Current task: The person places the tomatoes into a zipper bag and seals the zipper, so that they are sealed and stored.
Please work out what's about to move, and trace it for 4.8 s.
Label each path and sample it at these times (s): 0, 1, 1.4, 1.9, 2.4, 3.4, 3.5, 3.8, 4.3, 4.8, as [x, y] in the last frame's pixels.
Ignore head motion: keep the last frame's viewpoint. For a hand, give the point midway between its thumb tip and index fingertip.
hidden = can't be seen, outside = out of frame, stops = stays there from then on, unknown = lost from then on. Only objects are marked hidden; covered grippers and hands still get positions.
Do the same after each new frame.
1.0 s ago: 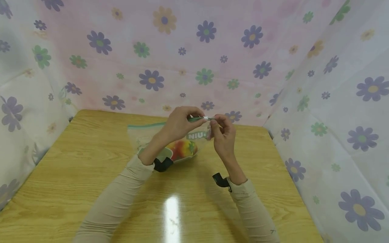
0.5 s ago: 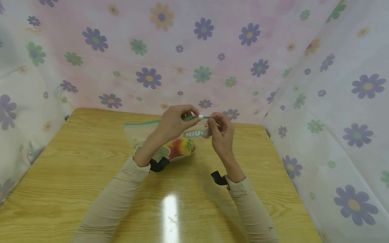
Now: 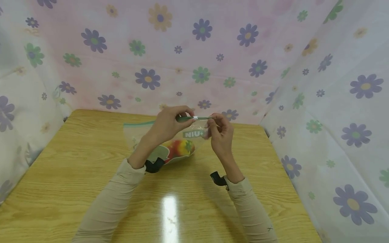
clear zipper bag with tomatoes: [170, 142] [171, 140] [171, 139] [173, 138] [173, 137] [175, 136] [175, 137] [175, 138] [178, 152] [178, 153]
small white zipper slider: [196, 117] [181, 117] [172, 116] [159, 116] [146, 115] [133, 114] stops
left hand: [198, 119] [183, 120] [173, 119] [161, 120] [149, 117] [137, 115] stops
right hand: [213, 119] [215, 119] [217, 120] [220, 121] [222, 122] [223, 124] [223, 124] [226, 122] [232, 123] [232, 126]

